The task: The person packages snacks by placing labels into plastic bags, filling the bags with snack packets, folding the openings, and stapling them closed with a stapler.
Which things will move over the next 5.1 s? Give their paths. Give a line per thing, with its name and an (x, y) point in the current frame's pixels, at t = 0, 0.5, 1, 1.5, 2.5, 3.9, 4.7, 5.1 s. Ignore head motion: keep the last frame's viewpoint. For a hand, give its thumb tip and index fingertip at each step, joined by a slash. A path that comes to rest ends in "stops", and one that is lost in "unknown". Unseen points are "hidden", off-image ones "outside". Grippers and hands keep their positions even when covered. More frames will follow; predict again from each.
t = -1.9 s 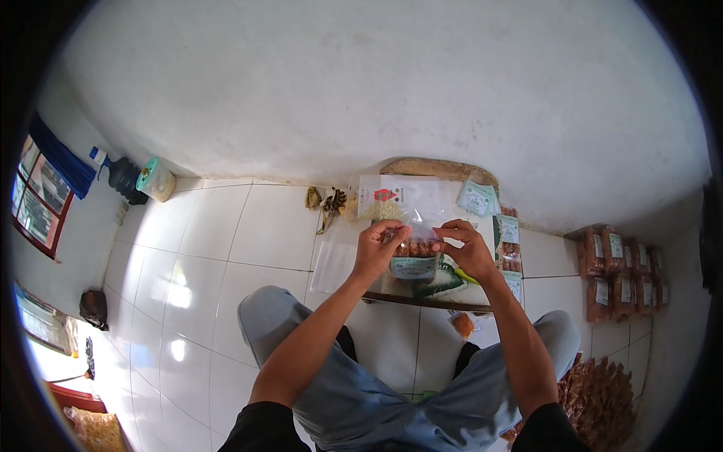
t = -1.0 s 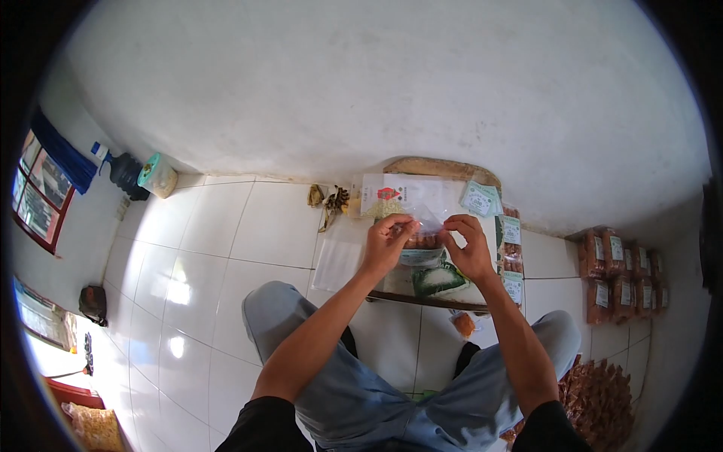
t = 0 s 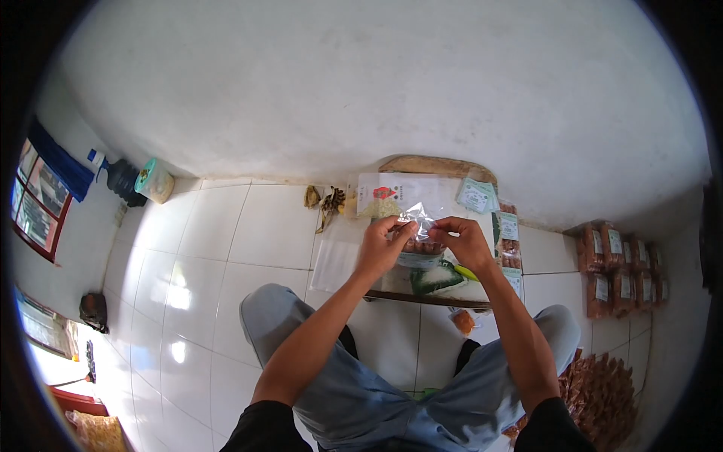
left hand: (415, 226)/(413, 228) (415, 233)/(407, 224) (412, 221)/(406, 217) (411, 221)/(395, 203) (419, 229)/(412, 205) (420, 233)/(418, 228) (414, 225)/(416, 223) (414, 226)/(410, 225)

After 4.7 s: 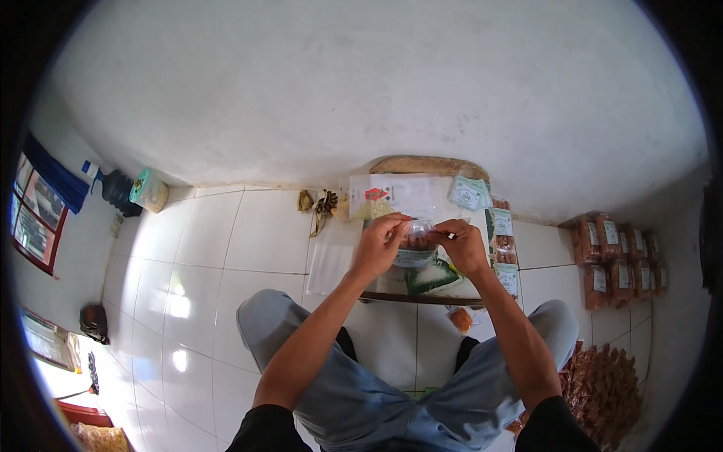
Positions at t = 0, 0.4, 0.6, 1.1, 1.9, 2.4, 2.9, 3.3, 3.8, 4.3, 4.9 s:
clear bag of brown snack packets with green label: (416, 244) (416, 244) (418, 247) (414, 250) (419, 254) (421, 258) (413, 272) (411, 282) (409, 287) (412, 288) (415, 278)
left hand: (405, 225)/(407, 223) (404, 226)/(402, 225) (409, 231)/(406, 232) (410, 232)/(409, 239) (411, 251)/(411, 246) (413, 247)/(412, 247) (410, 270)/(402, 273) (411, 279)/(405, 276) (409, 314)/(390, 311) (414, 323)/(414, 319) (420, 315)/(419, 313)
right hand: (432, 237)/(433, 229) (429, 235)/(428, 221) (427, 233)/(425, 223) (428, 250)/(423, 239) (432, 250)/(426, 242) (438, 251)/(436, 245) (426, 281)/(424, 275) (426, 298)/(425, 291) (426, 325)/(424, 318) (427, 333)/(424, 326) (437, 310)/(444, 301)

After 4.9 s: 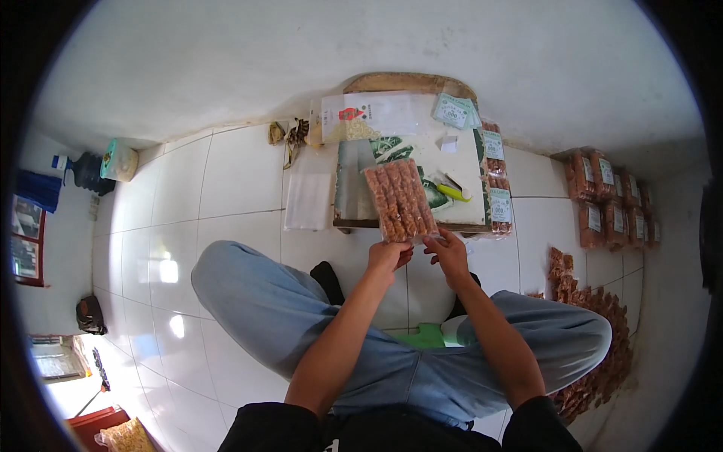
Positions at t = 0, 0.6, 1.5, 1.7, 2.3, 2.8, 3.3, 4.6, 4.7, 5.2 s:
lime green stapler: (453, 190) (453, 190) (453, 190) (446, 188) (445, 251) (434, 245) (432, 243) (418, 251) (417, 251) (426, 247)
right hand: (427, 236)/(433, 226) (429, 235)/(428, 234) (457, 194)/(465, 176) (450, 194)/(454, 174) (449, 236)/(441, 246) (436, 232)/(431, 240) (432, 231)/(425, 242) (416, 237)/(410, 246) (415, 236)/(409, 246) (425, 235)/(418, 244)

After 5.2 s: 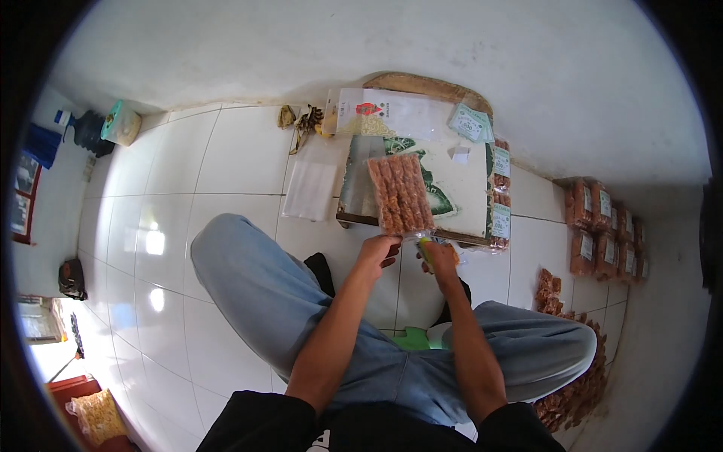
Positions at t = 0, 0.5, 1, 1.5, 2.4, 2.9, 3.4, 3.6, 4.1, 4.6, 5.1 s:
clear bag of brown snack packets with green label: (401, 195) (395, 195) (390, 203) (376, 202) (380, 228) (407, 205) (508, 201) (534, 208) (501, 158) stops
lime green stapler: (426, 252) (454, 215) stops
left hand: (399, 239)/(399, 239) (382, 242)/(386, 236) (376, 238)/(368, 232) (333, 153)/(325, 157) (359, 131)/(349, 162) (401, 133)/(391, 156) (445, 150)/(416, 145) (430, 183)/(409, 156) (424, 193)/(403, 163) (406, 208)/(392, 178) (405, 250)/(398, 222)
right hand: (427, 240)/(418, 248) (450, 219)/(466, 200) (414, 221)/(423, 188) (391, 217)/(397, 195) (397, 225)/(394, 210) (450, 229)/(437, 214) (515, 227)/(515, 215) (533, 221)/(533, 218) (497, 179)/(504, 179) (507, 185)/(503, 185) (464, 138)/(465, 139)

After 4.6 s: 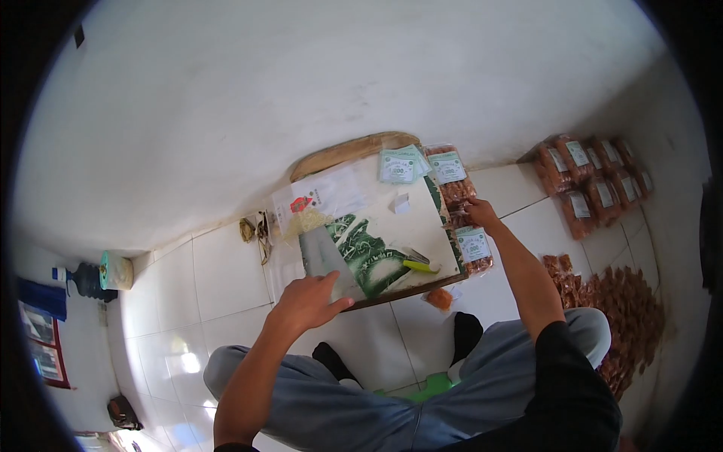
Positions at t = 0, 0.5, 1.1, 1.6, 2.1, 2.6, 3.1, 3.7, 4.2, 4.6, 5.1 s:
empty clear plastic bag: hidden hidden hidden hidden (352, 183) (353, 166) (303, 129) (361, 168) (298, 175) (323, 214) (317, 239)
left hand: (350, 302)/(332, 275) (371, 333)/(358, 309) (371, 335)/(361, 307) (373, 334)/(361, 309) (376, 335)/(364, 310) (377, 331)/(367, 309) (351, 291)/(337, 271) (325, 237)/(334, 203) (303, 221)/(316, 223) (316, 228)/(335, 218) (256, 214)/(257, 204)
right hand: (466, 202)/(463, 203) (396, 187)/(399, 185) (381, 172)/(400, 162) (380, 178)/(393, 168) (379, 167)/(386, 157) (367, 140)/(365, 135) (299, 85)/(288, 54) (386, 65)/(353, 20) (391, 151)/(406, 126) (347, 234)/(344, 252) (388, 247)/(400, 255)

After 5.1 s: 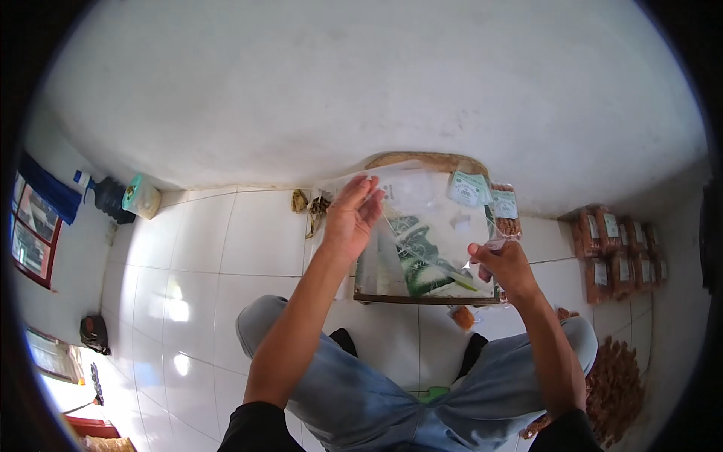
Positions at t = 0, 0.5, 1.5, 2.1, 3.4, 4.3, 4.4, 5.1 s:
empty clear plastic bag: (412, 224) (436, 220) (453, 224) (447, 227) (400, 248) (424, 235) (423, 235) (448, 251)
left hand: (364, 183)/(362, 176) (362, 184)/(365, 192) (355, 172)/(373, 199) (369, 184)/(374, 190) (375, 200)/(406, 198) (354, 177)/(377, 192) (350, 176)/(364, 194) (442, 247)/(434, 250)
right hand: (469, 248)/(473, 259) (518, 203)/(498, 223) (535, 209)/(521, 234) (544, 208)/(523, 211) (454, 243)/(429, 258) (495, 228)/(490, 223) (497, 227)/(494, 223) (441, 281)/(465, 279)

